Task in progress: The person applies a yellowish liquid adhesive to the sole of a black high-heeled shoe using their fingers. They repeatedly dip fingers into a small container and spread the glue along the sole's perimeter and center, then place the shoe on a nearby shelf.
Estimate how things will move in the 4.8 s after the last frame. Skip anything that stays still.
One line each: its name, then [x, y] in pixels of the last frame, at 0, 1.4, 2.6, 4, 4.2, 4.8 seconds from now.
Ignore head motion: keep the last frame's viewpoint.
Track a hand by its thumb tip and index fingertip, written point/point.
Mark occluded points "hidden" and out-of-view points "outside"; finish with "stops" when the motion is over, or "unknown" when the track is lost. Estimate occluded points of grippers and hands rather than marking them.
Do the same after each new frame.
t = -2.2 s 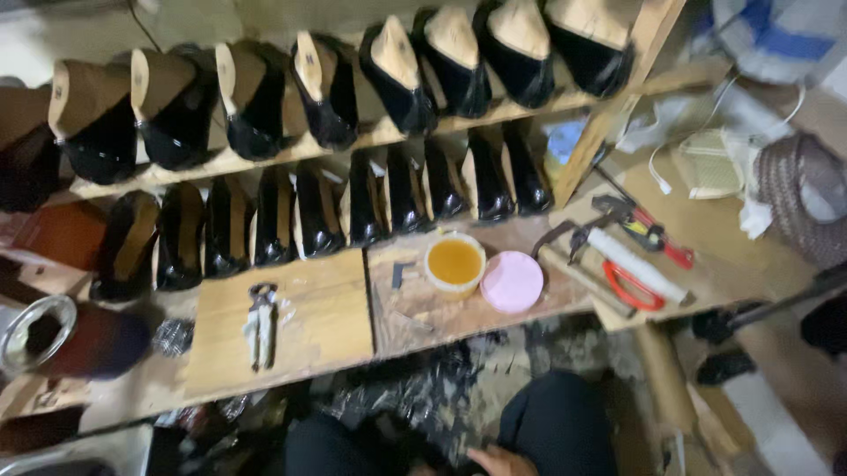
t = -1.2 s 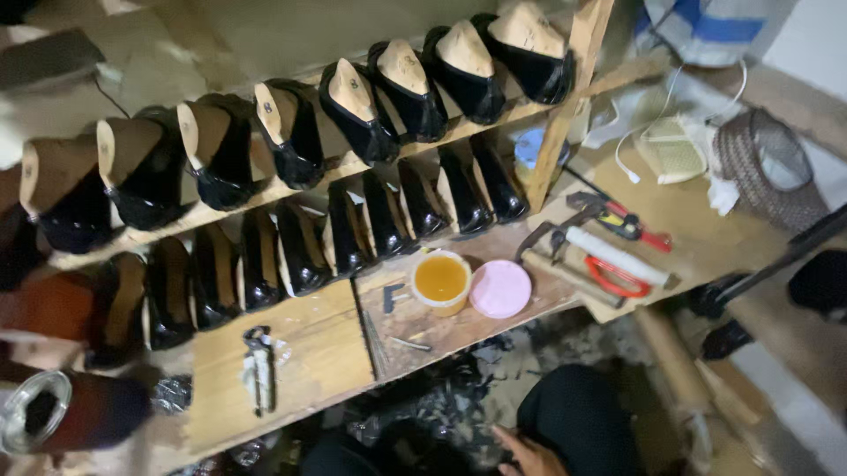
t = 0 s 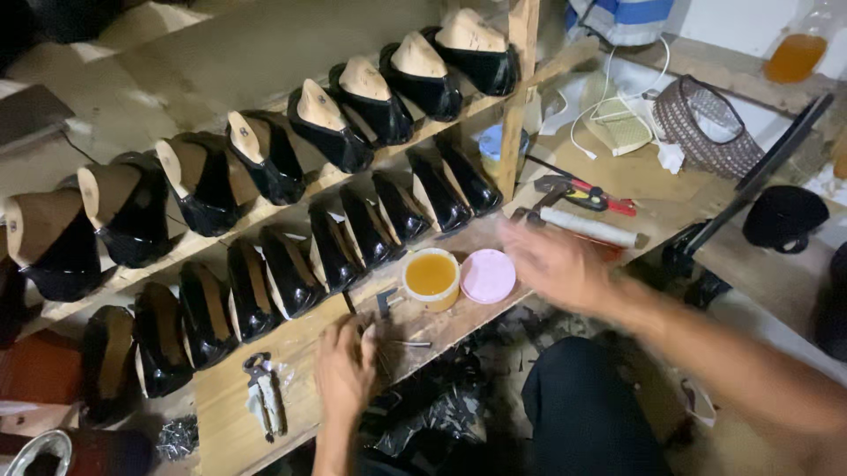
black glossy shoe on a wooden last: [474, 54] [488, 64] [443, 422] [444, 427] [454, 424] [468, 430]
left hand: [371, 334]/[360, 316] [367, 333]/[352, 313] [423, 446]/[433, 392] [404, 399]/[424, 359] [418, 392]/[436, 354] [438, 403]/[447, 364]
right hand: [515, 257]/[505, 223] [510, 59]/[513, 28] [503, 367]/[489, 337] [492, 434]/[459, 407] [490, 460]/[450, 420] [486, 410]/[461, 395]

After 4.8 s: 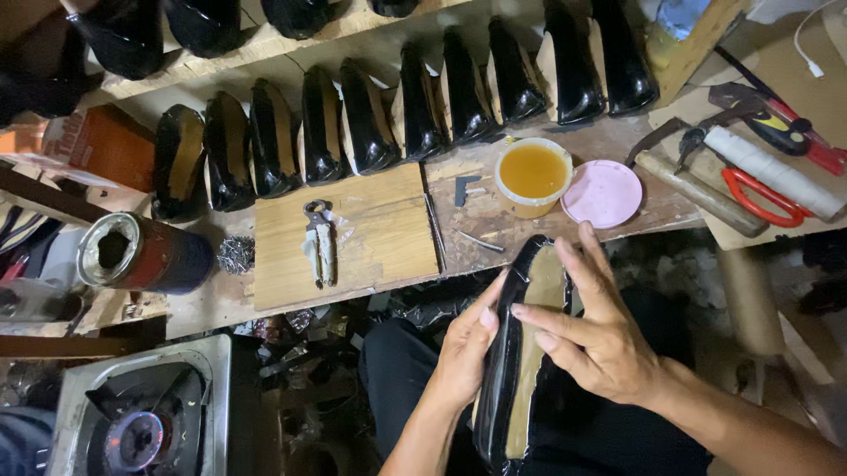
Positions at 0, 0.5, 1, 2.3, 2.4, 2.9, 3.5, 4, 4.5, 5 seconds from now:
black glossy shoe on a wooden last: [523, 352] [522, 354] [519, 343] [486, 306] [490, 301] [509, 304] [511, 307] [480, 300] [470, 328] [502, 355]
left hand: [492, 309]/[508, 272] [503, 325]/[511, 283] [489, 304]/[506, 269] [437, 267]/[476, 250] [441, 263]/[480, 250] [462, 263]/[497, 241] [471, 260]/[510, 256] [430, 264]/[473, 248] [417, 281]/[460, 261] [466, 341]/[486, 273]
right hand: [541, 334]/[521, 312] [553, 315]/[533, 290] [534, 392]/[509, 375] [550, 293]/[540, 295] [538, 393]/[510, 357] [525, 400]/[499, 367] [523, 432]/[497, 410] [540, 353]/[525, 328] [530, 210]/[544, 173] [516, 337]/[494, 301]

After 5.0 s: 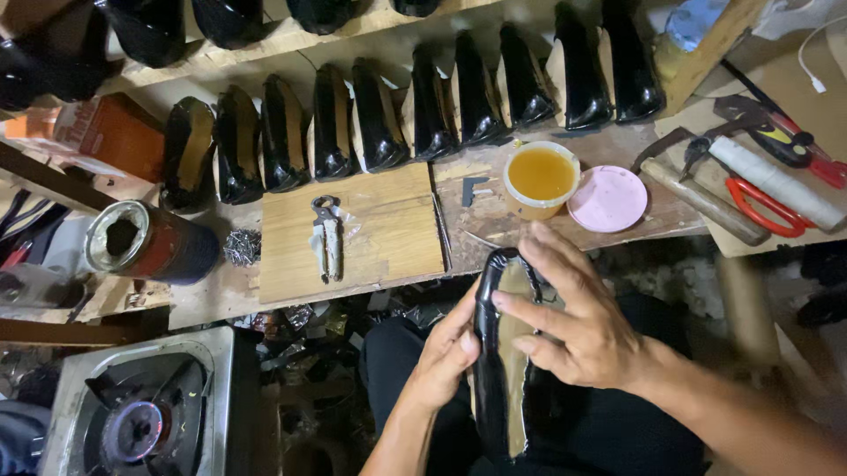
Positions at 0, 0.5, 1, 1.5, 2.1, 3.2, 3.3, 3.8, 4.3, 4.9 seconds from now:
black glossy shoe on a wooden last: [504, 354] [507, 360] [507, 361] [507, 362] [500, 359] [505, 362] [507, 362] [494, 352] [453, 348] [467, 302]
left hand: [470, 339]/[490, 273] [483, 353]/[500, 283] [479, 350]/[497, 281] [485, 361]/[498, 289] [476, 358]/[480, 287] [496, 375]/[488, 299] [495, 376]/[489, 299] [456, 359]/[457, 290] [369, 328]/[445, 298] [425, 305]/[448, 260]
right hand: [519, 337]/[499, 300] [524, 320]/[506, 297] [515, 359]/[497, 339] [531, 297]/[518, 274] [547, 205]/[562, 181] [524, 321]/[506, 295] [518, 338]/[504, 311] [541, 326]/[522, 295] [563, 287]/[535, 245] [548, 207]/[554, 221]

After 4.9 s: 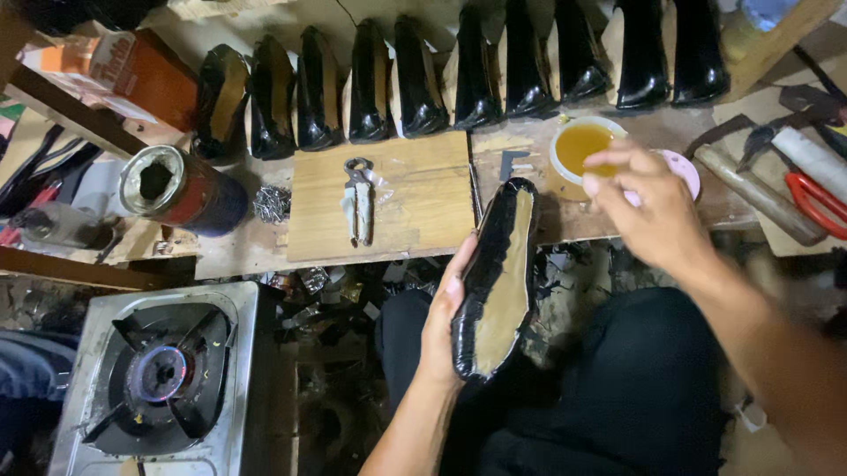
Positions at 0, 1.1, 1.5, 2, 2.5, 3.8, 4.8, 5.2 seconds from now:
black glossy shoe on a wooden last: [496, 279] [518, 275] [517, 283] [516, 280] [513, 272] [501, 323] [522, 299] [518, 300]
left hand: [455, 277]/[478, 235] [484, 270]/[500, 231] [482, 265]/[505, 230] [478, 258]/[508, 227] [487, 279]/[486, 227] [460, 325]/[482, 271] [490, 302]/[496, 257] [487, 303]/[491, 259]
right hand: [587, 190]/[590, 206] [525, 375]/[501, 338] [520, 386]/[495, 356] [518, 393]/[494, 361] [533, 412]/[507, 378] [568, 297]/[552, 269] [532, 377]/[515, 343] [525, 400]/[505, 374]

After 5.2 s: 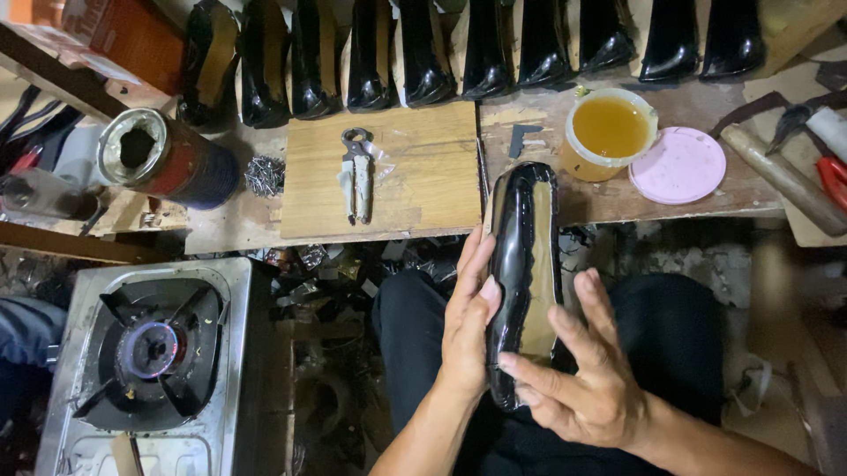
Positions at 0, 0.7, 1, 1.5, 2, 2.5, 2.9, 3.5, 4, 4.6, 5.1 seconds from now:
black glossy shoe on a wooden last: [523, 284] [535, 325] [527, 332] [499, 339] [500, 331] [506, 333] [505, 334] [499, 335] [478, 336] [470, 307] [525, 333]
left hand: [490, 287]/[495, 240] [494, 333]/[519, 281] [492, 339]/[516, 289] [452, 340]/[480, 286] [459, 341]/[480, 285] [472, 349]/[488, 293] [475, 351]/[489, 294] [457, 332]/[486, 279] [434, 323]/[475, 278] [453, 334]/[438, 249] [460, 340]/[519, 314]
right hand: [526, 386]/[506, 360] [575, 301]/[562, 274] [578, 278]/[570, 255] [580, 175]/[602, 138] [570, 276]/[559, 237] [540, 281]/[533, 244] [550, 275]/[542, 241] [553, 288]/[542, 245] [573, 298]/[555, 244] [544, 377]/[530, 289] [571, 258]/[556, 222]

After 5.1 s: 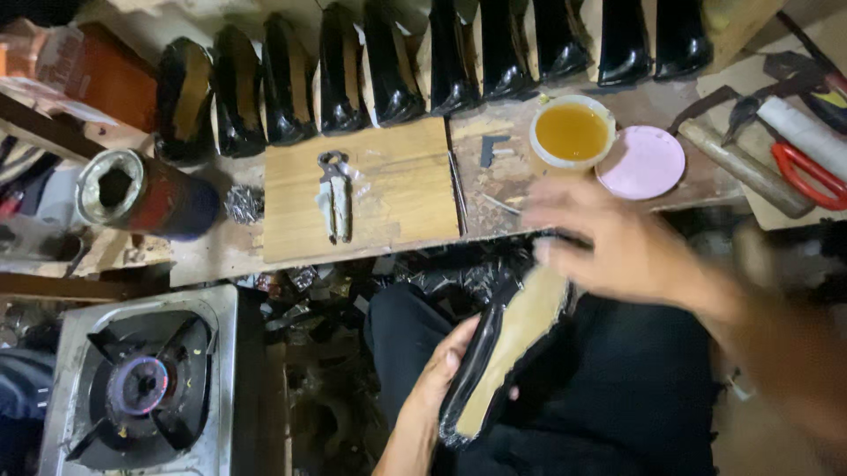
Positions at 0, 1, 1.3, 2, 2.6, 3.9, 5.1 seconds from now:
black glossy shoe on a wooden last: [513, 337] [530, 293] [524, 285] [534, 307] [512, 308] [496, 241] [492, 258]
left hand: [449, 349]/[507, 318] [483, 308]/[510, 258] [487, 296]/[504, 254] [489, 330]/[513, 276] [464, 324]/[496, 277] [209, 430]/[178, 425] outside
right hand: [551, 260]/[533, 225] [552, 303]/[528, 263] [542, 360]/[517, 329] [547, 311]/[530, 293] [549, 312]/[538, 278] [558, 334]/[570, 251] [558, 330]/[566, 263]

